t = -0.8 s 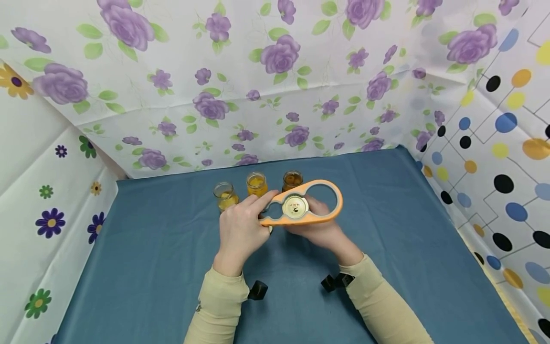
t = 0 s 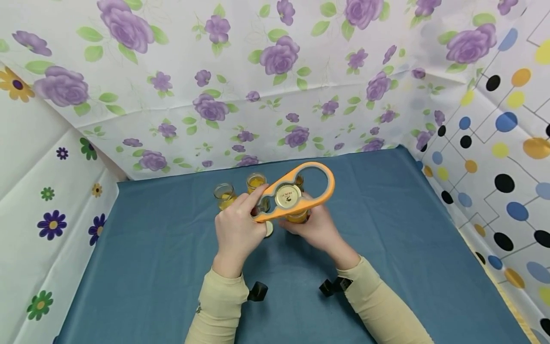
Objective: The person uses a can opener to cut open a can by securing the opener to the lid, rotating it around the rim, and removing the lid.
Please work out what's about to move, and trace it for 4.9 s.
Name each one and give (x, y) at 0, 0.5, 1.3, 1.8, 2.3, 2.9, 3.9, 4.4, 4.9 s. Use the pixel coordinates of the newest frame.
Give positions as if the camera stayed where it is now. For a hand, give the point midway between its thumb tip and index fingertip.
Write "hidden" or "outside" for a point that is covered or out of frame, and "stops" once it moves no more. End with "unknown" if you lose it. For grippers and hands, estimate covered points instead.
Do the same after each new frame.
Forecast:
orange jar opener: (294, 193) (284, 185) (281, 185) (280, 185) (284, 186) (284, 188) (293, 192) (300, 201) (305, 210)
glass jar of orange fruit: (297, 213) (304, 206) (331, 189) (335, 189) (333, 186) stops
gold metal jar lid: (288, 196) (277, 189) (274, 189) (274, 189) (278, 191) (278, 191) (286, 196) (293, 204) (297, 212)
left hand: (257, 198) (249, 194) (247, 193) (247, 192) (250, 194) (250, 194) (258, 196) (265, 201) (268, 205)
right hand: (279, 209) (288, 202) (317, 184) (323, 183) (322, 180) (321, 180) (333, 178) (292, 202) (294, 207)

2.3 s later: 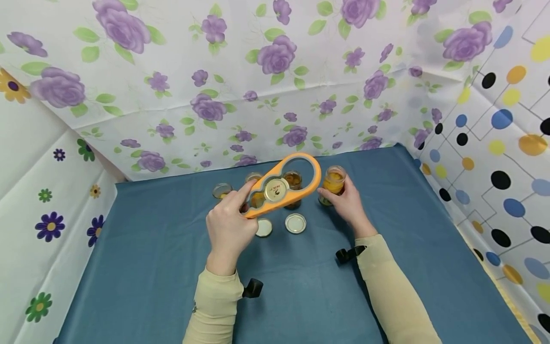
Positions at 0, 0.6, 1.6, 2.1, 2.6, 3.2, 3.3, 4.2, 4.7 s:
orange jar opener: (282, 185) (282, 187) (291, 191) (298, 200) (303, 209) (303, 210) (303, 210) (301, 207) (295, 202)
gold metal jar lid: (276, 190) (276, 191) (285, 195) (291, 203) (296, 211) (296, 213) (296, 213) (291, 209) (322, 218)
left hand: (248, 193) (249, 193) (257, 196) (264, 200) (267, 204) (266, 204) (266, 204) (262, 201) (256, 199)
right hand: (320, 179) (319, 179) (331, 176) (290, 201) (292, 206) (290, 207) (292, 209) (284, 210) (312, 218)

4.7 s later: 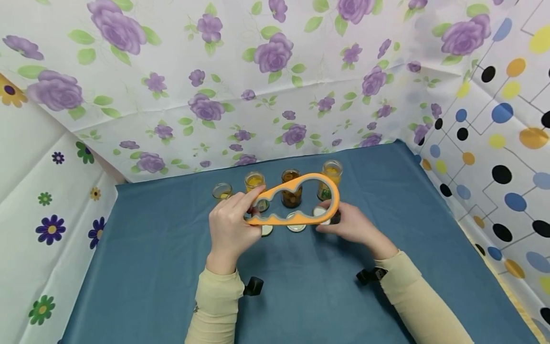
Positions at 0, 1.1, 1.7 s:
orange jar opener: (294, 201) (212, 183) (180, 207)
gold metal jar lid: (322, 216) (333, 215) (334, 215)
left hand: (255, 198) (191, 198) (171, 223)
right hand: (312, 217) (336, 211) (352, 207)

